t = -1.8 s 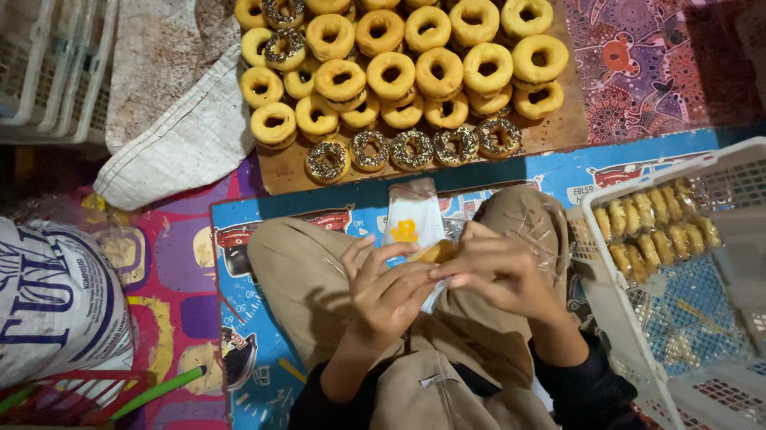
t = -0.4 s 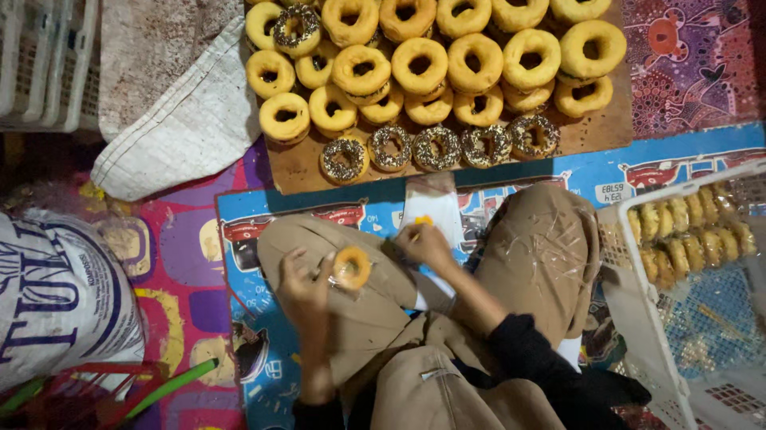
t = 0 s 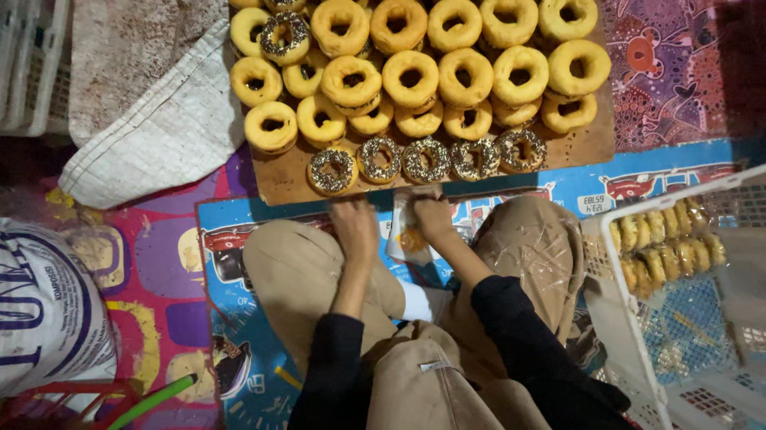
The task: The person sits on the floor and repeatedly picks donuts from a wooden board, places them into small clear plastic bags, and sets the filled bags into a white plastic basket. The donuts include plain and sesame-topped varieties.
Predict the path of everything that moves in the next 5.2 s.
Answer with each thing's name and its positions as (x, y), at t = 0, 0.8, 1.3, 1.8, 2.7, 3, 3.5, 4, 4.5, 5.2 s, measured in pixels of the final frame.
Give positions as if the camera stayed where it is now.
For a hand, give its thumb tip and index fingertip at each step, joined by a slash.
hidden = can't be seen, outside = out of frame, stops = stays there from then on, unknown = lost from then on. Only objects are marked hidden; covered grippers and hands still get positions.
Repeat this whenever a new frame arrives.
donut in clear plastic bag: (345, 256) (357, 217) stops
chocolate sprinkle donut: (522, 150) (522, 150) (522, 150) (522, 150) (535, 181) (420, 258) (371, 236) (442, 370) (454, 352) (456, 326)
clear bag with yellow logo: (410, 236) (431, 251) (434, 239) (485, 243) (372, 247) (396, 254) (370, 264) (453, 397) (469, 396) (461, 361)
left hand: (371, 208)/(359, 193) (436, 217)/(436, 217) (420, 197)/(409, 202) (457, 282)/(460, 241) (345, 231)/(365, 217) (368, 241)/(381, 220) (368, 261)/(375, 200) (442, 318)/(445, 305) (454, 338)/(451, 325) (426, 354)/(433, 349)
right hand: (417, 211)/(416, 209) (438, 250)/(428, 243) (450, 251)/(439, 246) (455, 262)/(459, 224) (532, 198)/(568, 180) (433, 289)/(446, 256) (423, 287)/(419, 261) (452, 337)/(460, 325) (493, 351)/(510, 333) (449, 357)/(436, 349)

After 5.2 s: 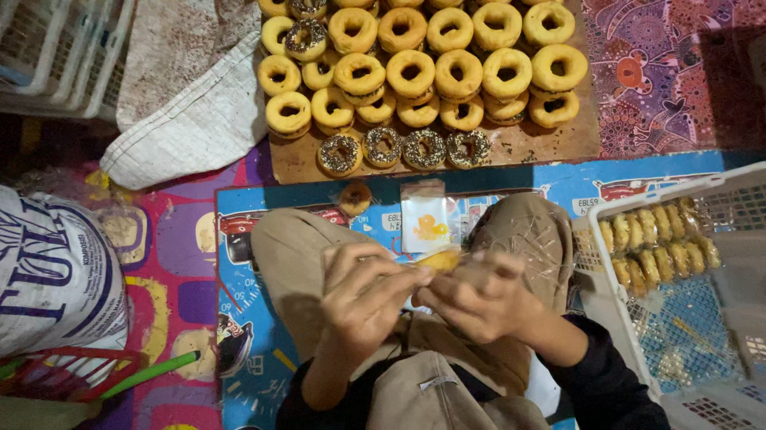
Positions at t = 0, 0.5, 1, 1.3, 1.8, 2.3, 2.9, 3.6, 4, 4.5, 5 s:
chocolate sprinkle donut: (438, 262) (409, 260) (361, 270) (345, 255) (357, 269) (343, 253) (362, 205) (382, 196) stops
chocolate sprinkle donut: (468, 148) (468, 148) (468, 148) (468, 148) (468, 148) (468, 148) (468, 148) (468, 148) (468, 148) (425, 237) (402, 229)
clear bag with yellow logo: (436, 264) (406, 261) (361, 266) (346, 247) (358, 262) (344, 254) (362, 207) (381, 198) stops
clear bag with yellow logo: hidden hidden hidden hidden hidden hidden (431, 233) (491, 221) (349, 216) (379, 218) (397, 225)
left hand: (412, 281)/(416, 268) (397, 276)/(394, 269) (333, 220)/(332, 218) (323, 207)/(320, 213) (335, 231)/(338, 237) (328, 255)/(320, 261) (351, 205)/(346, 206) (489, 268)/(488, 244) (327, 207)/(338, 202) (360, 216)/(374, 198) (393, 227)/(386, 199)
right hand: (435, 301)/(423, 287) (424, 292)/(410, 286) (433, 258)/(429, 235) (379, 206)/(376, 209) (398, 269)/(387, 252) (361, 272)/(362, 282) (433, 221)/(440, 214) (464, 260)/(469, 236) (468, 193)/(503, 148) (428, 265)/(447, 228) (423, 255)/(430, 239)

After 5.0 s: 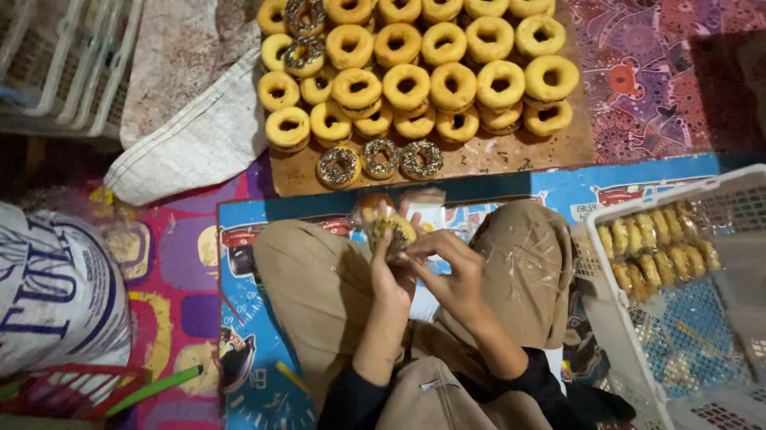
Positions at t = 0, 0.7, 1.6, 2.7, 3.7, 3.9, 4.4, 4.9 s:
donut in clear plastic bag: hidden hidden hidden hidden (682, 295) outside (689, 339) hidden
chocolate sprinkle donut: (372, 208) (372, 208) (372, 208) (372, 208) (741, 299) outside (696, 340) hidden
chocolate sprinkle donut: (391, 236) (395, 232) (424, 259) (330, 269) (670, 319) (763, 348) (658, 349) hidden
clear bag with yellow logo: (370, 209) (370, 209) (370, 209) (370, 209) (736, 299) outside (693, 340) hidden
clear bag with yellow logo: (388, 233) (391, 232) (422, 261) (330, 273) (663, 320) (755, 348) (653, 350) hidden
left hand: (385, 234)/(378, 206) (390, 242)/(380, 215) (422, 283)/(417, 272) (317, 276)/(308, 278) (499, 252)/(490, 236) (565, 229)/(549, 200) (505, 370)/(507, 343) (237, 315)/(232, 296)
right hand: (414, 261)/(420, 245) (440, 260)/(457, 232) (445, 300)/(434, 285) (350, 279)/(354, 288) (631, 323)/(636, 310) (732, 343)/outside (670, 356)/(686, 335) (485, 264)/(479, 241)

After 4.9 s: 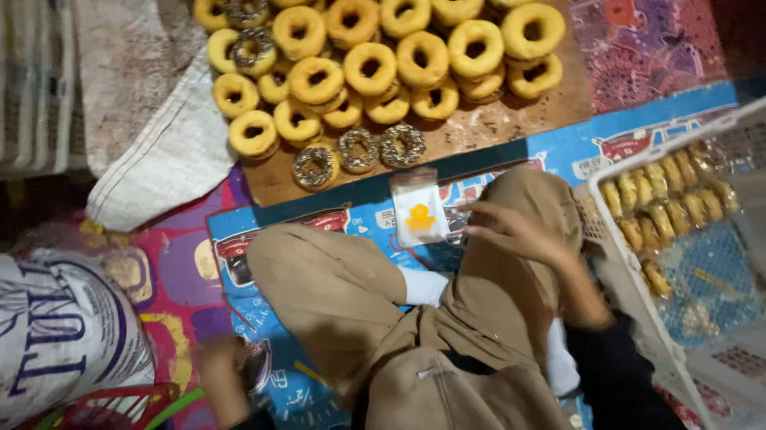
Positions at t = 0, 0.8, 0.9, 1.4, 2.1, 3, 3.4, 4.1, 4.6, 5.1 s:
chocolate sprinkle donut: (402, 146) (402, 146) (402, 146) (402, 146) (402, 146) (405, 217) (354, 229) (378, 235) (406, 242) (355, 282)
clear bag with yellow logo: (419, 215) (419, 215) (400, 214) (418, 228) (439, 199) (327, 234) (338, 230) (368, 255) (396, 252) (347, 283)
left hand: (240, 311)/(234, 293) (395, 230)/(375, 206) (409, 220)/(416, 209) (417, 215)/(413, 197) (458, 234)/(458, 207) (299, 230)/(311, 214) (316, 223)/(318, 195) (362, 243)/(364, 226) (399, 269)/(385, 263) (314, 237)/(314, 237)
right hand: (477, 237)/(470, 212) (410, 230)/(405, 221) (422, 237)/(413, 223) (434, 208)/(431, 205) (443, 227)/(435, 203) (399, 237)/(408, 202) (364, 267)/(348, 220) (397, 284)/(390, 278) (408, 286)/(404, 273) (449, 234)/(453, 223)

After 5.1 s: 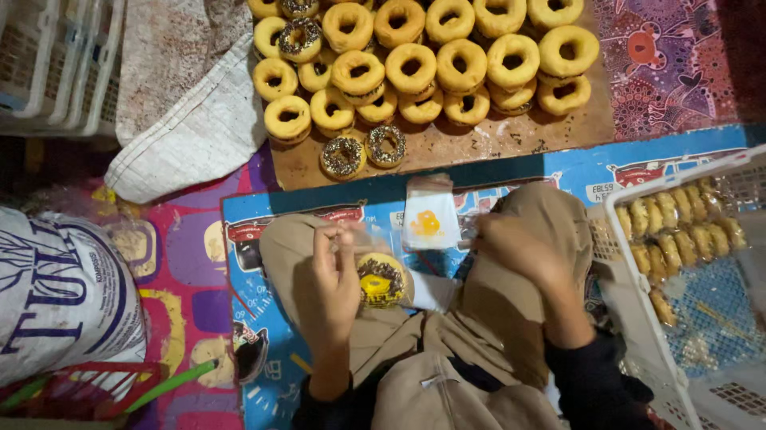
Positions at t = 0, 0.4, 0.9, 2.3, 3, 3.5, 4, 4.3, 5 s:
chocolate sprinkle donut: (379, 279) (337, 228) (376, 194) (371, 193) (371, 193) (371, 193) (371, 193) (371, 193) hidden
chocolate sprinkle donut: (385, 146) (385, 146) (385, 146) (386, 199) (397, 221) (428, 246) (348, 250) (354, 255) (374, 198)
clear bag with yellow logo: (378, 277) (337, 231) (375, 196) (370, 196) (370, 196) (370, 196) (370, 196) (370, 196) hidden
clear bag with yellow logo: hidden hidden (423, 219) (334, 227) (387, 221) (425, 251) (349, 247) (352, 251) (374, 201)
left hand: (350, 228)/(348, 229) (322, 239)/(306, 233) (363, 194)/(356, 197) (304, 228)/(319, 203) (372, 219)/(351, 205) (427, 275)/(422, 267) (328, 238)/(325, 241) (326, 219)/(321, 222) (358, 202)/(353, 207)
right hand: (470, 244)/(474, 233) (365, 241)/(366, 255) (430, 209)/(433, 198) (396, 217)/(402, 178) (406, 235)/(405, 226) (448, 276)/(438, 256) (477, 213)/(476, 195) (372, 205)/(371, 206) (418, 207)/(428, 196)

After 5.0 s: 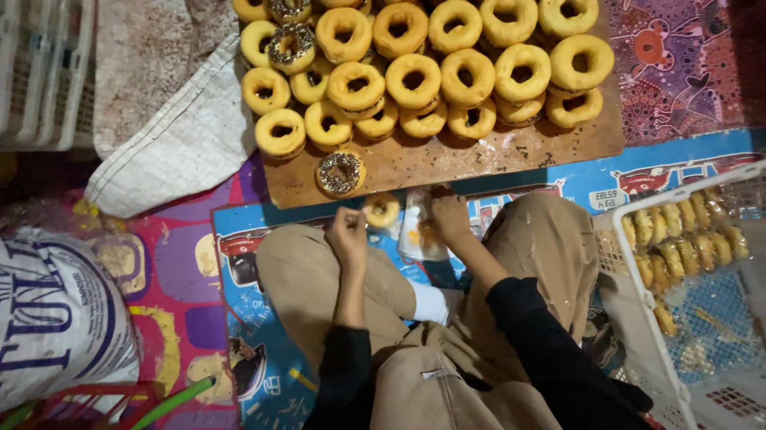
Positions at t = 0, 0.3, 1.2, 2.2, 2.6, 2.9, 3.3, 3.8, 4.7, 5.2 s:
chocolate sprinkle donut: (340, 173) (340, 173) (333, 170) (359, 220) (368, 238) (380, 285) (408, 278) (371, 264) (454, 308) (399, 338)
clear bag with yellow logo: (424, 231) (424, 228) (300, 246) (280, 268) (294, 255) (349, 257) (356, 250) (366, 251) (445, 293) (396, 317)
left hand: (363, 214)/(357, 219) (402, 216)/(385, 200) (277, 249)/(291, 228) (255, 277)/(265, 261) (272, 259)/(281, 243) (322, 252)/(333, 235) (336, 249)/(336, 232) (362, 251)/(356, 211) (437, 317)/(434, 317) (367, 287)/(366, 289)
right hand: (424, 217)/(434, 205) (429, 225)/(429, 224) (340, 185)/(357, 146) (324, 216)/(322, 211) (372, 261)/(383, 216) (388, 298)/(398, 257) (408, 289)/(415, 256) (396, 282)/(391, 235) (463, 325)/(457, 304) (512, 222)/(514, 204)

